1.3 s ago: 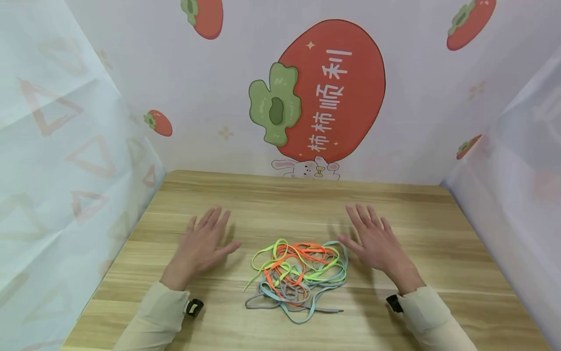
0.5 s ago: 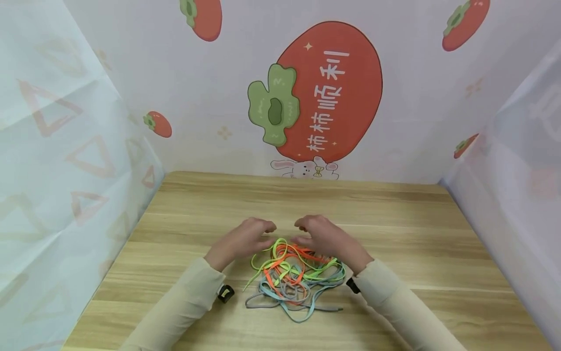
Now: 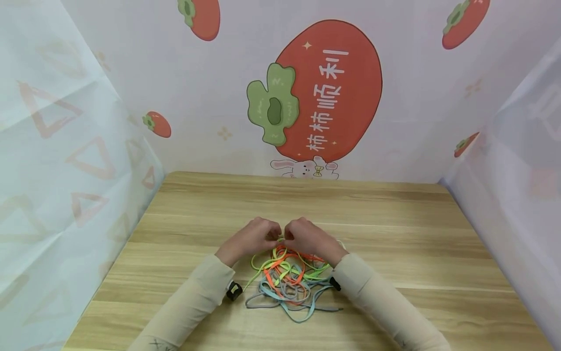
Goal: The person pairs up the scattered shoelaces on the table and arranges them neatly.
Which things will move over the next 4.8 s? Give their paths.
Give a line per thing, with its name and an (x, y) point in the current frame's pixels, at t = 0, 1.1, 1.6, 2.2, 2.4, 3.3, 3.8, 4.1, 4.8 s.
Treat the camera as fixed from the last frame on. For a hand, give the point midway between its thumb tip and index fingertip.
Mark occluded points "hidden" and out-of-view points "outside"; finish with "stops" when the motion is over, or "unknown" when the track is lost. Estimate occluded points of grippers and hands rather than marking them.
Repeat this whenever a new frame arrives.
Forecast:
neon yellow shoelace: (281, 239) (283, 229) (282, 229) (284, 227) (285, 231) (287, 234) (287, 232) (286, 231) (285, 227)
left hand: (277, 242) (274, 235) (265, 235) (252, 232) (248, 234) (235, 238) (221, 236) (211, 236) (194, 233)
right hand: (280, 246) (284, 232) (294, 235) (310, 235) (316, 237) (335, 237) (347, 235) (354, 233) (369, 231)

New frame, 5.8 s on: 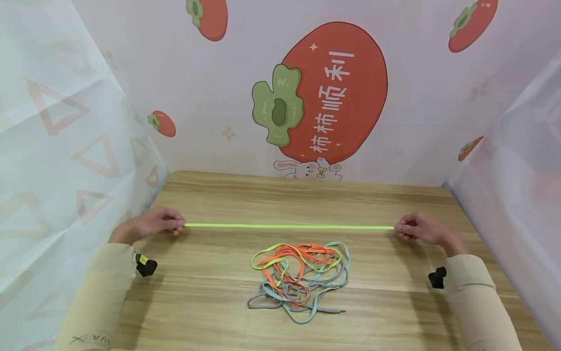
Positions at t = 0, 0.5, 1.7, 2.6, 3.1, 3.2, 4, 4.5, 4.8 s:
left hand: (177, 228) (188, 220) (190, 220) (229, 222) (260, 237) (264, 240) (282, 248) stops
right hand: (394, 231) (392, 230) (399, 232) (367, 225) (335, 232) (328, 235) (294, 248) (287, 247) (288, 245)

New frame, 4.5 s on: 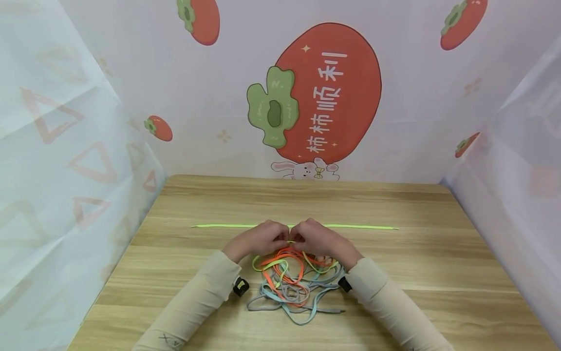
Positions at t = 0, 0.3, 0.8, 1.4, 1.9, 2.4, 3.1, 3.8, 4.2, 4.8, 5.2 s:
neon yellow shoelace: (290, 242) (288, 241) (286, 242) (289, 241) (290, 242) (293, 243) (293, 242) (290, 238) (290, 236) (292, 233) (293, 231)
left hand: (284, 246) (280, 245) (264, 245) (248, 245) (235, 245) (225, 247) (204, 248) (185, 244) (176, 241) (179, 235) (183, 232)
right hand: (285, 248) (286, 246) (300, 248) (322, 247) (338, 248) (356, 247) (375, 244) (386, 240) (395, 238) stops

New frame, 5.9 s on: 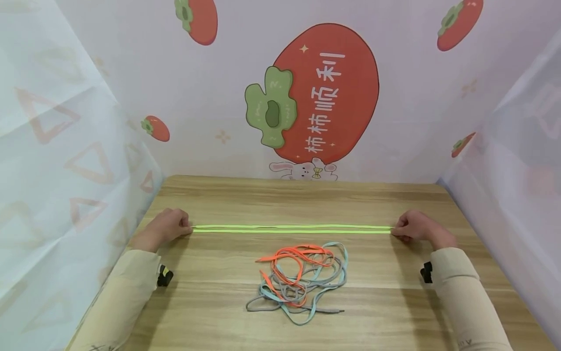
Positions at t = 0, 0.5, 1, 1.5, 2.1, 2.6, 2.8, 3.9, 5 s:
orange shoelace: (301, 249) (301, 249) (301, 249) (301, 249) (301, 249) (290, 250) (284, 250) (285, 245) (290, 243)
left hand: (182, 231) (178, 232) (195, 229) (242, 242) (265, 261) (270, 261) (274, 258) (266, 248) (232, 246)
right hand: (395, 237) (397, 236) (381, 224) (347, 228) (317, 242) (293, 252) (286, 254) (288, 250) (318, 248)

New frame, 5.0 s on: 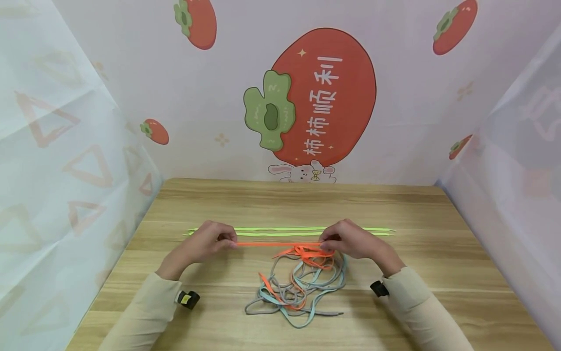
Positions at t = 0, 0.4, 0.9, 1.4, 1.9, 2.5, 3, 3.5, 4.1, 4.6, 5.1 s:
left hand: (231, 248) (219, 250) (206, 251) (199, 250) (191, 248) (182, 245) (175, 244) (180, 245) (186, 246) (186, 245) (177, 248)
right hand: (316, 249) (328, 250) (343, 252) (356, 250) (372, 248) (387, 244) (398, 243) (397, 241) (391, 245) (393, 246) (400, 243)

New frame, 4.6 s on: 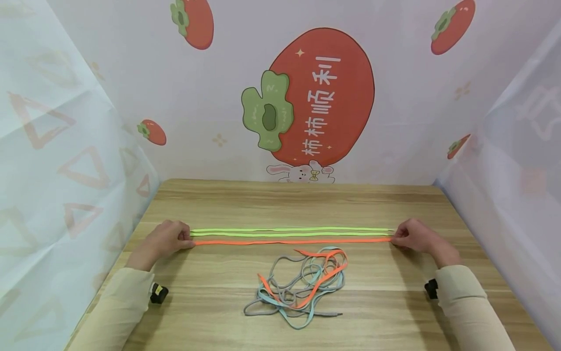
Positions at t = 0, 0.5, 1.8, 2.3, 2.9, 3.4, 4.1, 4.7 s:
orange shoelace: (317, 284) (317, 284) (317, 284) (317, 284) (319, 284) (320, 284) (329, 276) (329, 268)
left hand: (184, 247) (175, 250) (259, 246) (281, 254) (292, 258) (280, 250) (252, 244) (229, 244)
right hand: (392, 246) (399, 243) (312, 253) (305, 260) (293, 257) (294, 254) (304, 256) (317, 256)

